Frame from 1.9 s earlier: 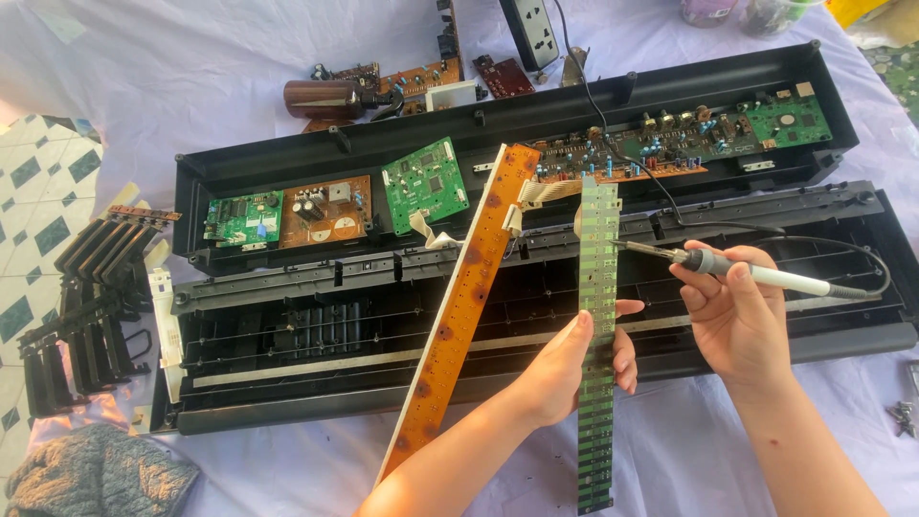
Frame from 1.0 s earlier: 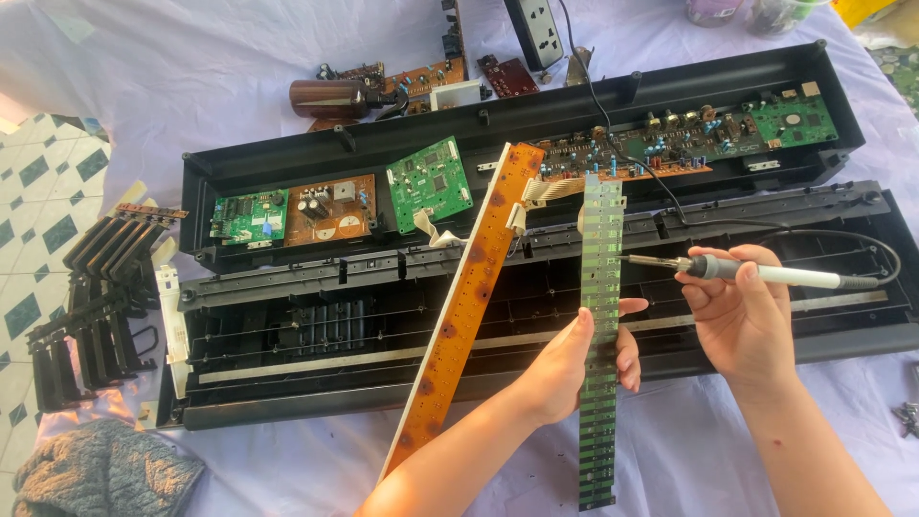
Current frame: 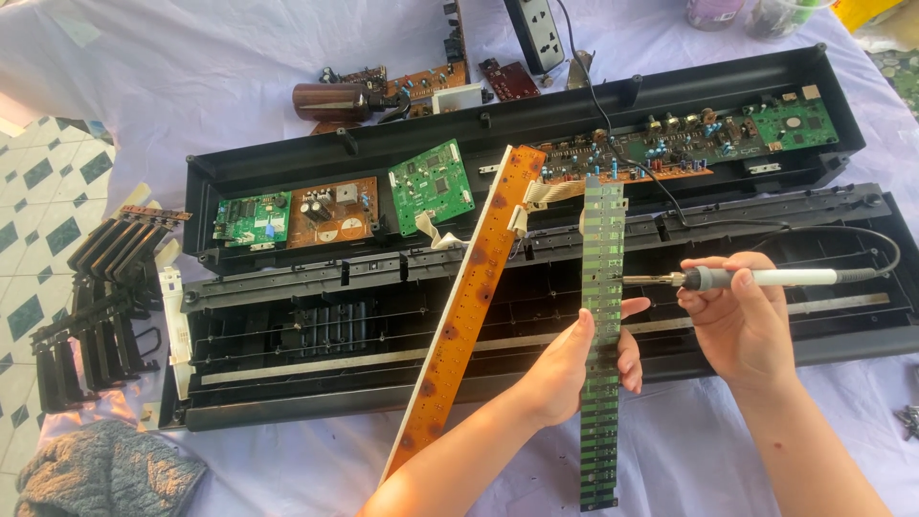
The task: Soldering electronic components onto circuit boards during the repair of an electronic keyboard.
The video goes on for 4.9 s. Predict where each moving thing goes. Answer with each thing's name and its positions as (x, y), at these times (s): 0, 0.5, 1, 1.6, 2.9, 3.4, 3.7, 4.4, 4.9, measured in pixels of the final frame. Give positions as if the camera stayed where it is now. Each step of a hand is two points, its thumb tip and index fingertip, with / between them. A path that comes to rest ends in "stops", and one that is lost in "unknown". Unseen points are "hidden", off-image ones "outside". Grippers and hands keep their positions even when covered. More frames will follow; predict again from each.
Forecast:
left hand: (585, 307)/(644, 301) (583, 306)/(644, 299) (583, 306)/(643, 299) (583, 305)/(644, 298) (586, 304)/(632, 278) stops
right hand: (745, 275)/(735, 269) (741, 278)/(735, 269) (748, 278)/(745, 267) (745, 277)/(741, 268) (740, 272)/(721, 274) (731, 274)/(714, 279) (733, 274)/(716, 278) (734, 270)/(718, 279) (745, 269)/(724, 270)

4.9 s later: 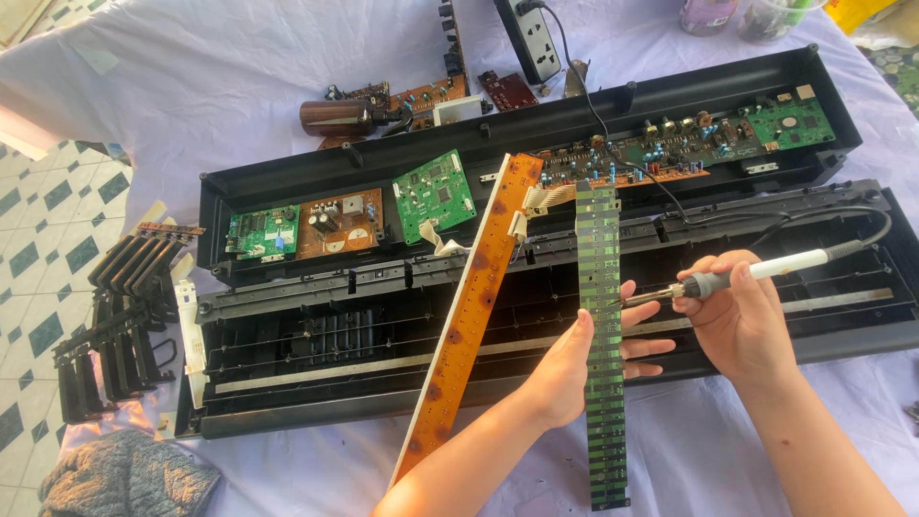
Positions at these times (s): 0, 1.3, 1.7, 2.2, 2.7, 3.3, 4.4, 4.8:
white and grey soldering iron: (734, 277) (729, 282) (733, 279) (734, 282) (729, 288) (706, 306) stops
right hand: (742, 269)/(721, 271) (739, 274)/(716, 272) (743, 272)/(714, 273) (739, 272)/(711, 278) (729, 278)/(704, 282) (690, 308)/(673, 312) (685, 312)/(673, 315) (691, 309)/(682, 314)

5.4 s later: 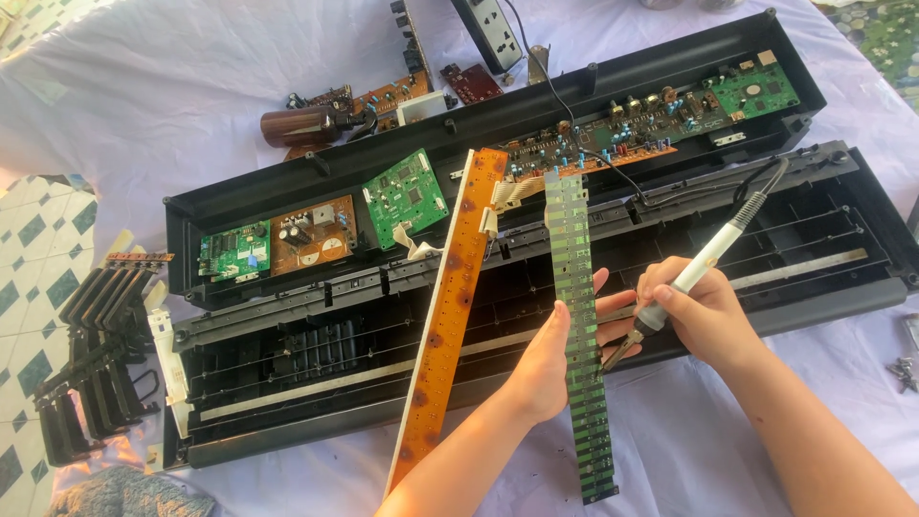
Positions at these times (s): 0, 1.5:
white and grey soldering iron: (678, 287) (694, 302)
right hand: (657, 293)/(654, 299) (671, 305)/(671, 309)

